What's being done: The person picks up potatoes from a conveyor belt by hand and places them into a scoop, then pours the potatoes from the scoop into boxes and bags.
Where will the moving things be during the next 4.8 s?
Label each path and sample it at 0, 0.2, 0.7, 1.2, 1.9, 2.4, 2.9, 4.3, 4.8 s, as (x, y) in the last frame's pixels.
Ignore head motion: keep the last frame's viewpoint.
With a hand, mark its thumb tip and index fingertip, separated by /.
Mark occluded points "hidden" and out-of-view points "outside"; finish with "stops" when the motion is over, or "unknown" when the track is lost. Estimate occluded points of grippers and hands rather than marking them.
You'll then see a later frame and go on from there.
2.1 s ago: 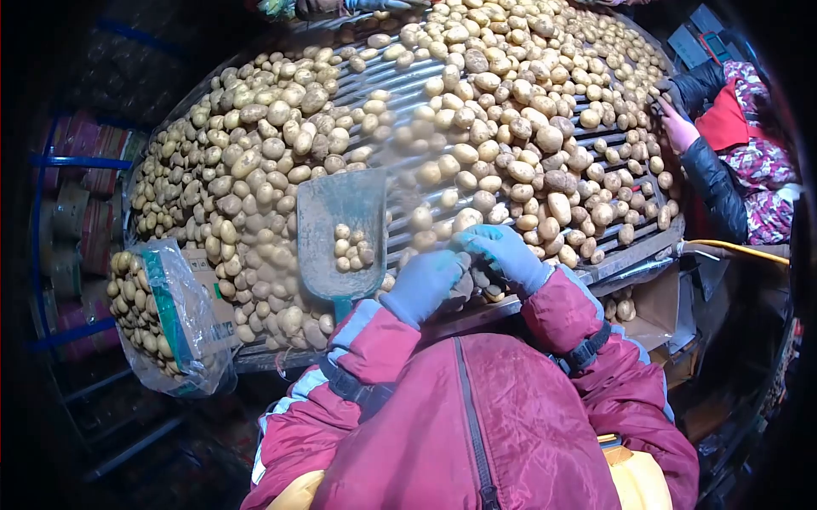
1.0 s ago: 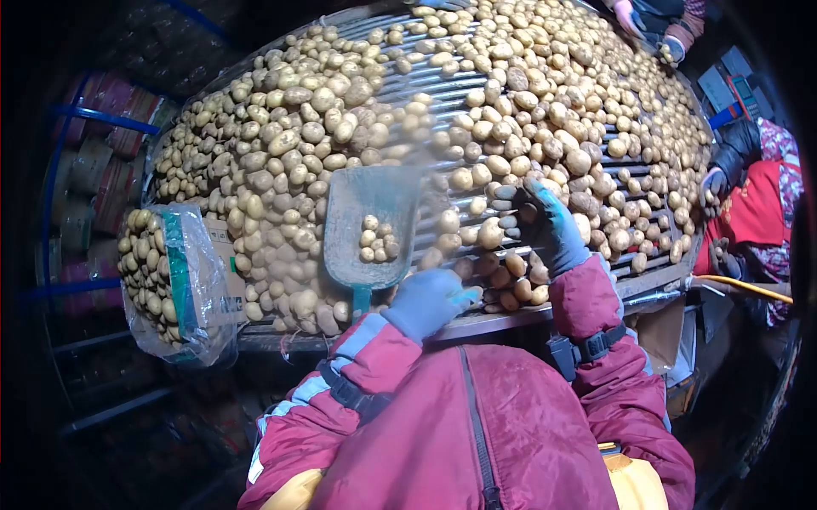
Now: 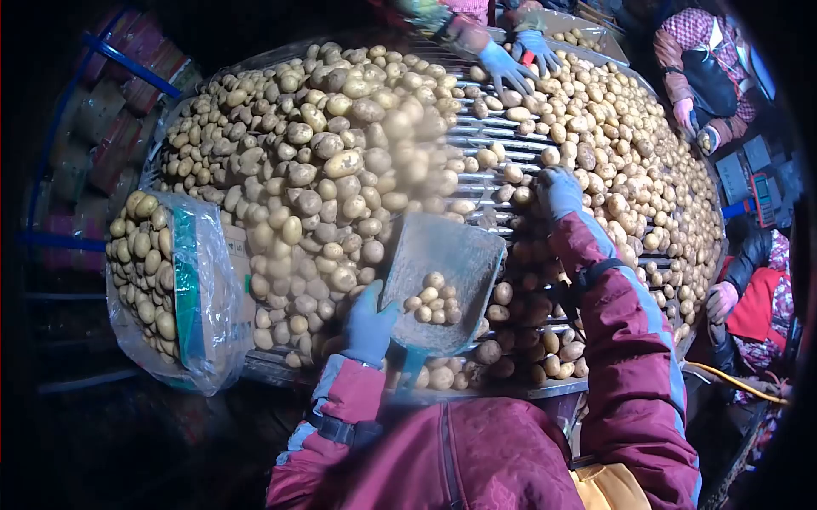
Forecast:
teal plastic scoop: (440, 287) (431, 295) (337, 321) (346, 313) (340, 308) (302, 310) (295, 317) (301, 312) (313, 306)
left hand: (397, 307)/(380, 285) (381, 311)/(375, 294) (312, 357)/(310, 335) (315, 347)/(321, 327) (302, 334)/(308, 322) (274, 346)/(280, 332) (267, 353)/(270, 340) (272, 345)/(273, 336) (277, 338)/(281, 325)
right hand: (530, 186)/(534, 169) (443, 173)/(442, 152) (503, 178)/(504, 150) (525, 207)/(532, 187) (501, 268)/(499, 253) (402, 326)/(397, 311) (497, 306)/(499, 287) (502, 276)/(508, 252) (394, 377)/(395, 366)

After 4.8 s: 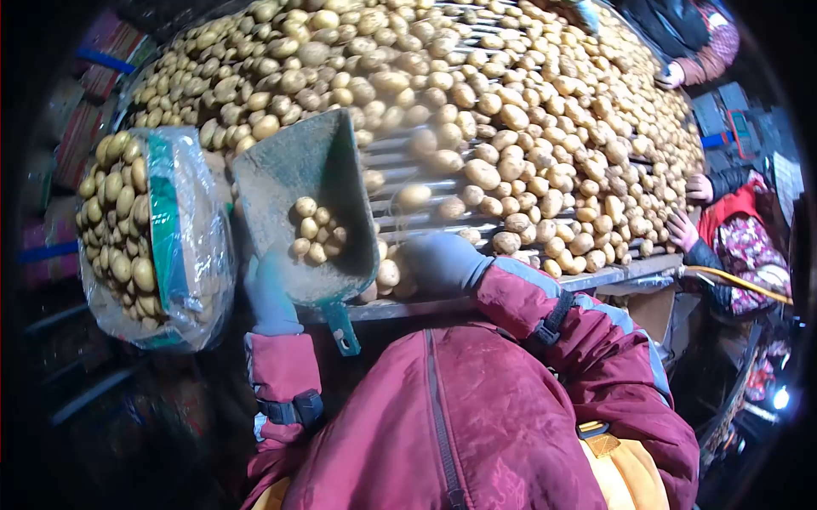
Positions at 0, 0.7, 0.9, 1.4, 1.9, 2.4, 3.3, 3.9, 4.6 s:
teal plastic scoop: (308, 213) (465, 182) (572, 215) (661, 286) (663, 293) (576, 211) (328, 187) (368, 164) (343, 172)
left hand: (271, 250)/(274, 238) (419, 197)/(422, 183) (549, 211)/(544, 205) (662, 276)/(656, 276) (666, 282)/(661, 282) (548, 224)/(547, 205) (306, 232)/(302, 214) (336, 203)/(329, 183) (314, 216)/(310, 197)
right hand: (408, 278)/(407, 268) (579, 272)/(560, 281) (622, 311)/(606, 315) (644, 408)/(640, 395) (650, 468)/(649, 470) (659, 292)/(652, 283) (359, 95)/(353, 71) (515, 105)/(511, 98) (490, 160)/(493, 142)

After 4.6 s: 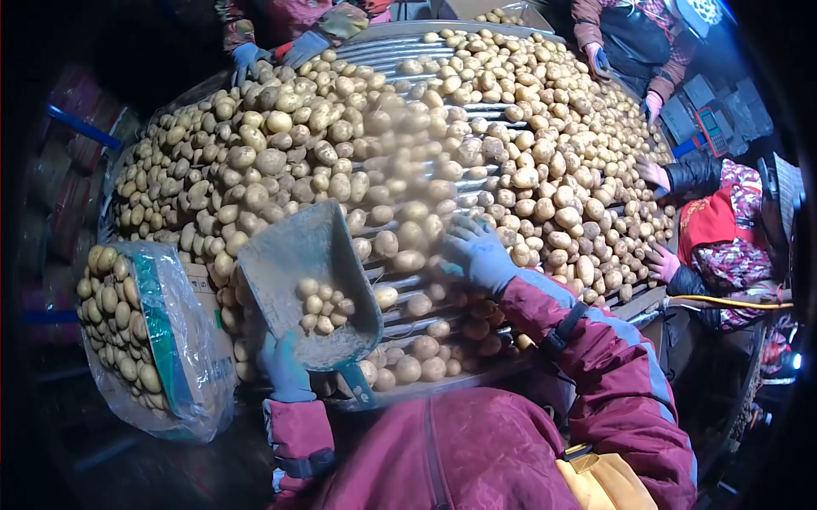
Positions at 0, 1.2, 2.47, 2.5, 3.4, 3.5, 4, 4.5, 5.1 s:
teal plastic scoop: (310, 289) (345, 277) (362, 273) (362, 272) (367, 267) (374, 265) (387, 265) stops
left hand: (290, 334)/(284, 314) (316, 313)/(312, 296) (332, 309)/(328, 288) (332, 308)/(328, 287) (340, 304)/(336, 281) (344, 302)/(340, 279) (356, 301)/(353, 278) (359, 300)/(357, 277) (360, 294)/(358, 273)
right hand: (446, 261)/(447, 242) (464, 215)/(468, 214) (465, 193)/(469, 188) (466, 195)/(470, 190) (548, 201)/(531, 201) (542, 204)/(530, 205) (477, 214)/(479, 211) (500, 203)/(495, 222) (520, 217)/(495, 232)

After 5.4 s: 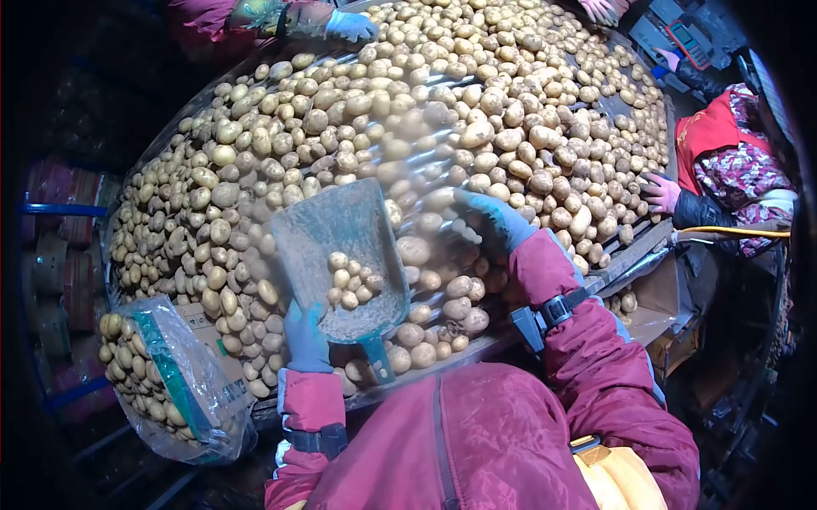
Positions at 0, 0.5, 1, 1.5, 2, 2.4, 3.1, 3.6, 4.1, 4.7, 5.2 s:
teal plastic scoop: (341, 263) (341, 268) (340, 267) (337, 264) (352, 259) (425, 264) (607, 291) (638, 308) (536, 278) (292, 295) (364, 232)
left hand: (317, 304)/(315, 284) (319, 309)/(314, 288) (313, 306)/(311, 287) (312, 303)/(310, 283) (323, 298)/(322, 277) (391, 304)/(384, 277) (586, 307)/(586, 294) (624, 317)/(622, 306) (500, 307)/(498, 289) (283, 343)/(273, 324) (353, 277)/(346, 277)
right hand: (466, 193)/(451, 200) (416, 174)/(417, 166) (434, 178)/(428, 171) (438, 174)/(431, 181) (491, 184)/(449, 195) (533, 269)/(516, 275) (653, 378)/(646, 371) (682, 424)/(681, 421) (606, 325)/(595, 321) (391, 281)/(380, 264) (429, 282)/(414, 279)

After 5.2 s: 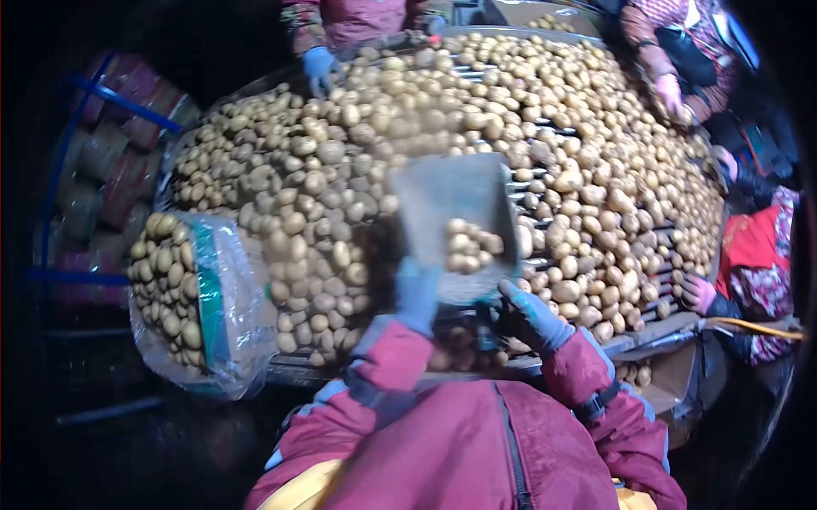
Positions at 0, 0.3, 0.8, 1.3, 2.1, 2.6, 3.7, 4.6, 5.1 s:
teal plastic scoop: (460, 231) (530, 242) (625, 269) (598, 276) (611, 349) (623, 392) (647, 416) (603, 339) (587, 299)
left hand: (436, 266)/(427, 265) (455, 253)/(435, 239) (448, 209)/(413, 182) (482, 249)/(473, 243) (508, 234)/(504, 221) (684, 376)/(689, 364) (670, 391)/(665, 387) (422, 200)/(387, 185) (479, 224)/(467, 197)
right hand: (502, 292)/(487, 286) (543, 291)/(529, 302) (615, 317)/(604, 322) (599, 328)/(583, 336) (600, 397)/(583, 400) (605, 426)/(588, 426) (609, 444)/(597, 447) (593, 384)/(579, 398) (584, 351)/(579, 356)

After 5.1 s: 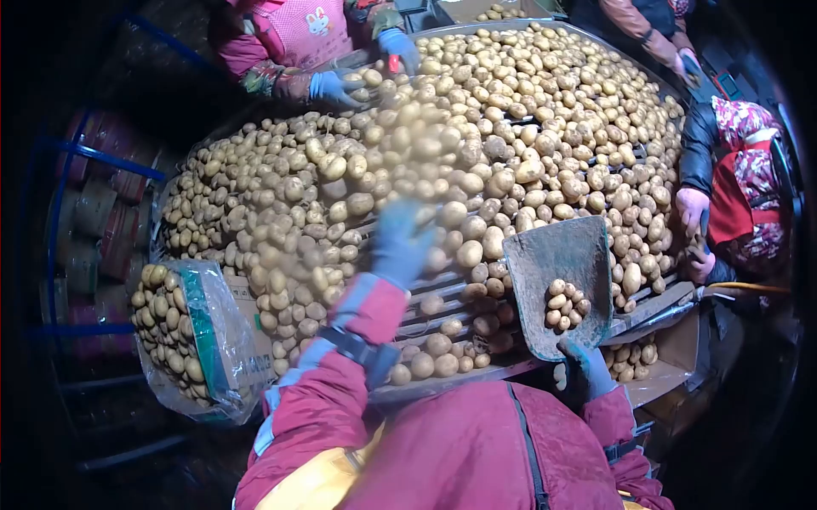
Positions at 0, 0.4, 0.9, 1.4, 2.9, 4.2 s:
teal plastic scoop: (560, 289) (580, 304) (573, 276) (581, 294) (604, 334) (612, 345)
left hand: (435, 233)/(419, 209) (366, 153)/(337, 147) (487, 217)/(474, 183) (370, 203)/(350, 188) (485, 238)/(482, 227) (529, 235)/(520, 241)
right hand: (565, 343)/(561, 349) (576, 354)/(568, 365) (572, 332)/(566, 338) (580, 345)/(572, 352) (599, 385)/(587, 401) (607, 389)/(595, 406)

